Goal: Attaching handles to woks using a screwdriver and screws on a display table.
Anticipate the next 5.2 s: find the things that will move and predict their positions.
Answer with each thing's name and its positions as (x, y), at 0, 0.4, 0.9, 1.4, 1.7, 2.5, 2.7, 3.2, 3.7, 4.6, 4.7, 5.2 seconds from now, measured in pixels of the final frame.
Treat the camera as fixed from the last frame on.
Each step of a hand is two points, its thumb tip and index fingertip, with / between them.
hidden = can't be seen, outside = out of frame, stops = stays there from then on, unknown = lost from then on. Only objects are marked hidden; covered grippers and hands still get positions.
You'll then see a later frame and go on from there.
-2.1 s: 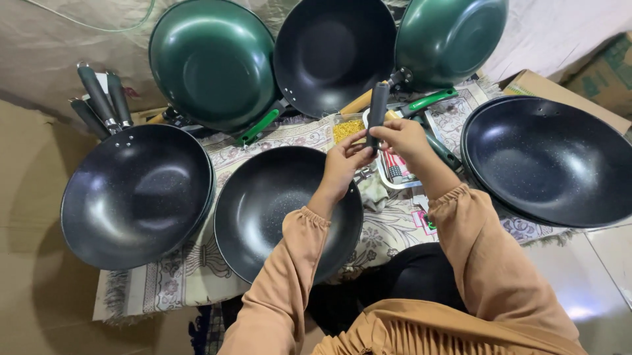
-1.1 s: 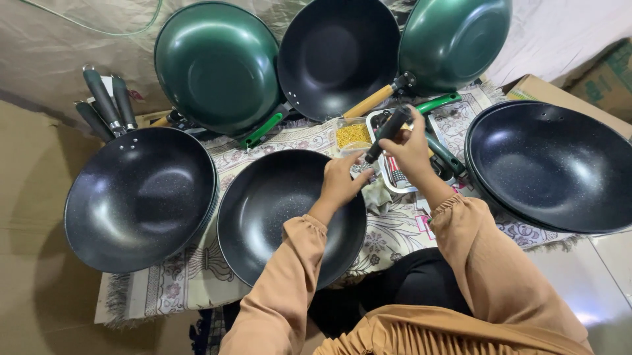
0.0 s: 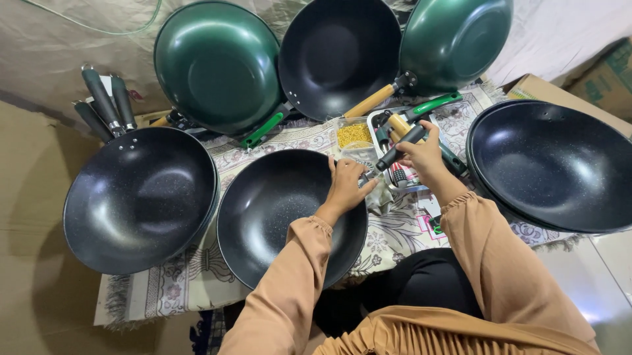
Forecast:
dark grey handle grip: (401, 147) (399, 150) (399, 152) (398, 154) (395, 155) (391, 159) stops
long eye bolt with green end cap: (383, 134) (383, 134) (383, 134) (383, 134) (383, 134) (383, 134) (383, 134) (383, 134) (379, 125) (384, 118) (387, 113) (400, 99)
left hand: (377, 182)/(366, 173) (376, 182)/(368, 173) (374, 181)/(366, 171) (374, 181)/(365, 171) (374, 181)/(364, 171) (375, 177)/(367, 169) (375, 176)/(366, 169) (382, 175)/(368, 165) (378, 128)/(380, 118) (378, 123)/(389, 109) (377, 125)/(389, 101) (383, 135)/(384, 117)
right hand: (397, 146)/(423, 120) (392, 148)/(419, 125) (392, 149)/(422, 128) (391, 150)/(424, 130) (389, 151)/(420, 132) (401, 135)/(415, 141) (424, 130)/(415, 142) (419, 127)/(420, 130) (385, 126)/(385, 127) (380, 125)/(390, 119) (379, 122)/(392, 110) (396, 105)/(411, 89)

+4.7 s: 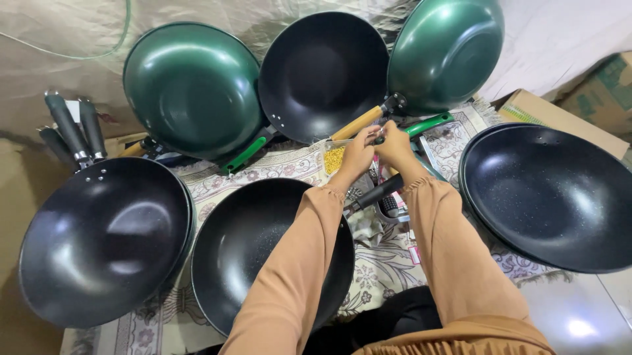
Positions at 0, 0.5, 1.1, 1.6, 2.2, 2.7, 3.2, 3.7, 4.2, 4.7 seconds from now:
long eye bolt with green end cap: (378, 138) (390, 130) (380, 183) (374, 181) (388, 176) (406, 157) (476, 146) (460, 151) (424, 164) (416, 166)
left hand: (367, 151)/(380, 125) (373, 166)/(374, 147) (373, 198)/(380, 195) (364, 194)/(368, 188) (387, 189)/(384, 187) (378, 169)/(383, 169) (374, 212)/(362, 198) (373, 211)/(360, 201) (371, 208)/(357, 199) (370, 207)/(355, 197)
right hand: (370, 147)/(383, 133) (386, 136)/(402, 119) (395, 149)/(402, 152) (402, 147)/(395, 146) (398, 155)/(389, 146) (408, 150)/(422, 127) (488, 134)/(521, 130) (470, 140)/(496, 134) (425, 152)/(439, 144) (415, 157)/(429, 150)

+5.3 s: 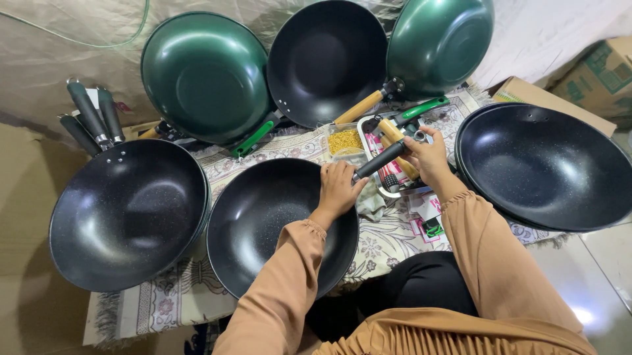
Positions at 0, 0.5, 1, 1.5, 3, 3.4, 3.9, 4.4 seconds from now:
right hand: (406, 136)/(423, 128) (415, 133)/(419, 125) (421, 135)/(423, 122) (415, 135)/(425, 119) (423, 132)/(421, 119) (420, 128)/(422, 132) (421, 135)/(421, 124) (420, 138)/(422, 122)

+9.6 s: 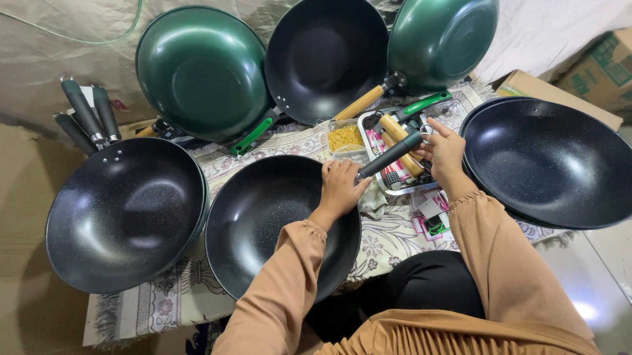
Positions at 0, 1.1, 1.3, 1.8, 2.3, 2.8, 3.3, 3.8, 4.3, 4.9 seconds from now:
right hand: (426, 137)/(428, 118) (431, 138)/(429, 119) (429, 134)/(428, 119) (431, 126)/(428, 126) (431, 138)/(431, 120) (430, 137)/(429, 120) (427, 127)/(427, 124) (430, 141)/(430, 120) (427, 131)/(431, 121) (426, 128)/(434, 130)

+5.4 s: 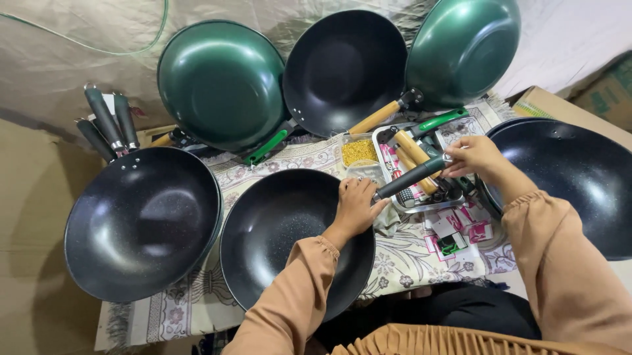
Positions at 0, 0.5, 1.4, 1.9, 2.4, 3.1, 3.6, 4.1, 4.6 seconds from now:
right hand: (444, 149)/(447, 153) (446, 165)/(441, 148) (442, 155)/(440, 150) (445, 157)/(443, 146) (447, 169)/(435, 155) (443, 152)/(440, 146) (453, 163)/(437, 147) (455, 165)/(439, 147) (447, 153)/(436, 148)

